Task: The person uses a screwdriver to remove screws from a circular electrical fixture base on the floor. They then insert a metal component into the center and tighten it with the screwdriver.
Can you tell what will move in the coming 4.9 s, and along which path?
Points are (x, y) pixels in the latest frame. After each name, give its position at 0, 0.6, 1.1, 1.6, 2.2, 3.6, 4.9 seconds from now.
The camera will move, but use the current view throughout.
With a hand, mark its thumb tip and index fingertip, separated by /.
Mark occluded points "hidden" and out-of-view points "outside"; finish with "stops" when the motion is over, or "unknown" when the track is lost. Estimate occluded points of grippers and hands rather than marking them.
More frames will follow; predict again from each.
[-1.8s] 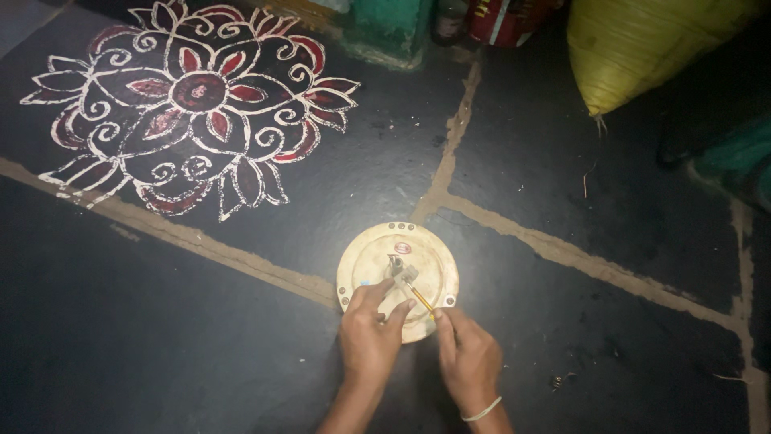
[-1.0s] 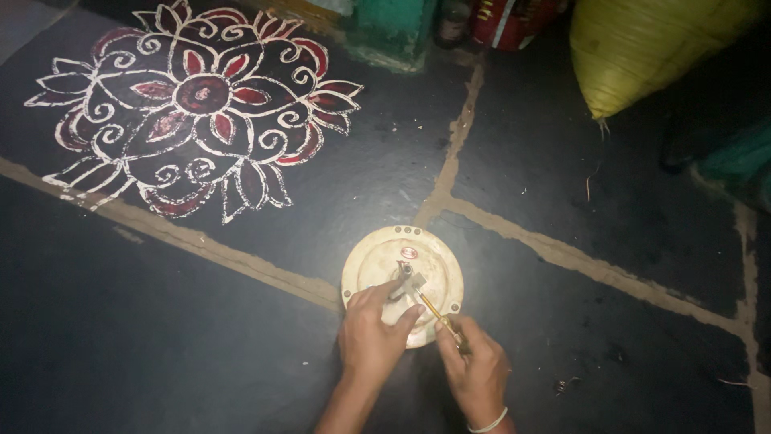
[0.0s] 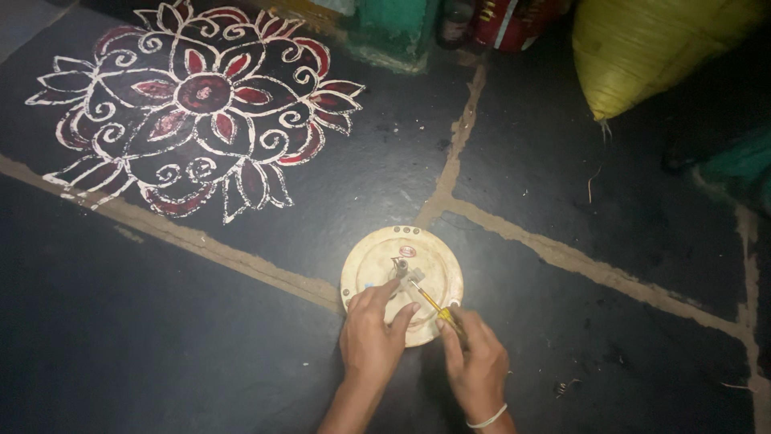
yellow-handled screwdriver: (441, 312) (445, 316) (447, 315) (450, 316) (448, 315) (450, 323) (439, 333)
right hand: (443, 322)/(453, 311) (442, 325)/(458, 310) (448, 325)/(459, 311) (451, 327)/(458, 313) (447, 324)/(456, 307) (454, 331)/(456, 317) (440, 346)/(444, 328)

